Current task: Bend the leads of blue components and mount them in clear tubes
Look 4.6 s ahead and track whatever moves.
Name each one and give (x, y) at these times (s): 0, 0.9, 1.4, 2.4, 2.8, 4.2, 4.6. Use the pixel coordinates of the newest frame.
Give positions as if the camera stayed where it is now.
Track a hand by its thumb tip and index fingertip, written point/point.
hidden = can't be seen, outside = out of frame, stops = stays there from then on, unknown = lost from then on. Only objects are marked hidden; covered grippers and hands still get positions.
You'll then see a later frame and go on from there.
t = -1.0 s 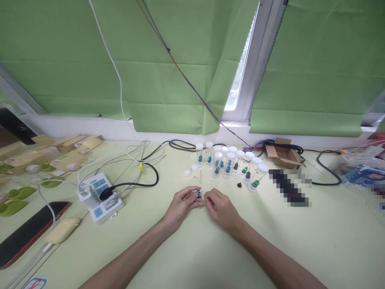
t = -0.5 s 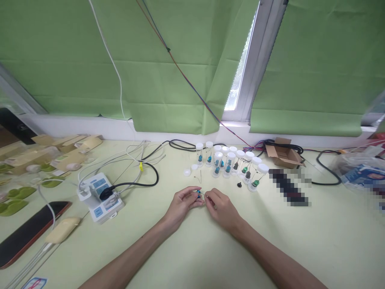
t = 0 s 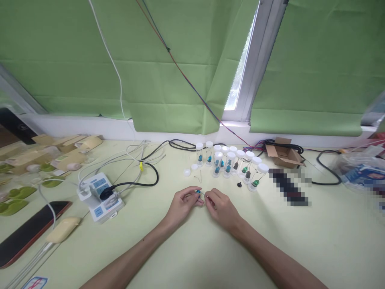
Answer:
left hand: (200, 194)/(202, 190) (199, 195)/(203, 190) (199, 195)/(203, 191) (199, 196)/(202, 193) (199, 196)/(201, 192) (206, 201)/(206, 196) (205, 200)/(204, 196)
right hand: (208, 198)/(205, 202) (209, 198)/(205, 202) (207, 197)/(205, 201) (208, 197)/(204, 200) (205, 196)/(204, 196) (209, 190)/(211, 201) (212, 188)/(210, 197)

